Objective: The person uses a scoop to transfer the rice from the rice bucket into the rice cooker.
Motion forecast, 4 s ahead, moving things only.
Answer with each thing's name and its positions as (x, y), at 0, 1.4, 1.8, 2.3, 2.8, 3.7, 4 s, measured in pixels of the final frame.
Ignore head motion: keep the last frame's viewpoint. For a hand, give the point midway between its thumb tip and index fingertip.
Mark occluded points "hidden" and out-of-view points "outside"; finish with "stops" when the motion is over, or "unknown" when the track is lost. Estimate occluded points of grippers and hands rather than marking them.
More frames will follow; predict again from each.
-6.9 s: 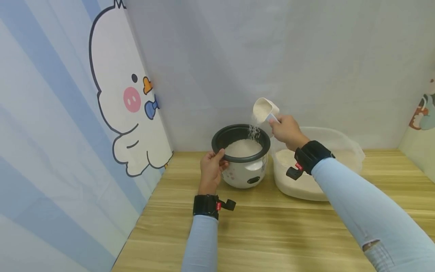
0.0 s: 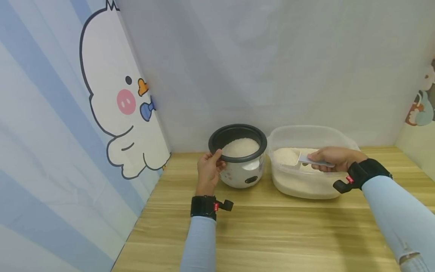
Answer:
white plastic rice scoop: (288, 158) (275, 121) (263, 118) (262, 116) stops
right hand: (298, 159) (277, 128) (265, 128) (261, 127) stops

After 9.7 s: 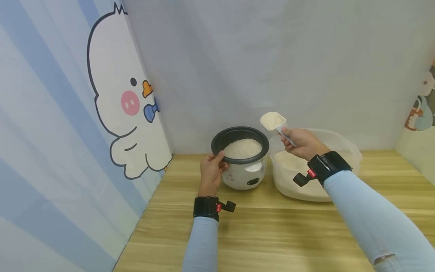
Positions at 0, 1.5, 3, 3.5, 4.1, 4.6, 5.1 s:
white plastic rice scoop: (273, 123) (260, 124) (253, 131) (283, 122) (351, 118) (373, 152) (352, 165)
right hand: (275, 131) (261, 134) (258, 145) (283, 138) (347, 131) (365, 162) (349, 175)

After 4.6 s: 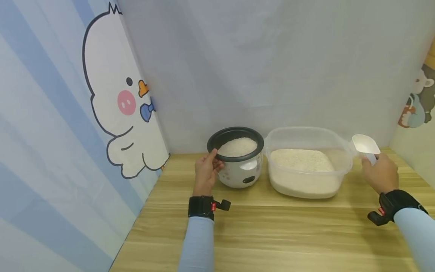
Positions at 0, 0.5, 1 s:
white plastic rice scoop: (365, 147) (345, 159) (343, 163)
right hand: (357, 156) (343, 170) (338, 178)

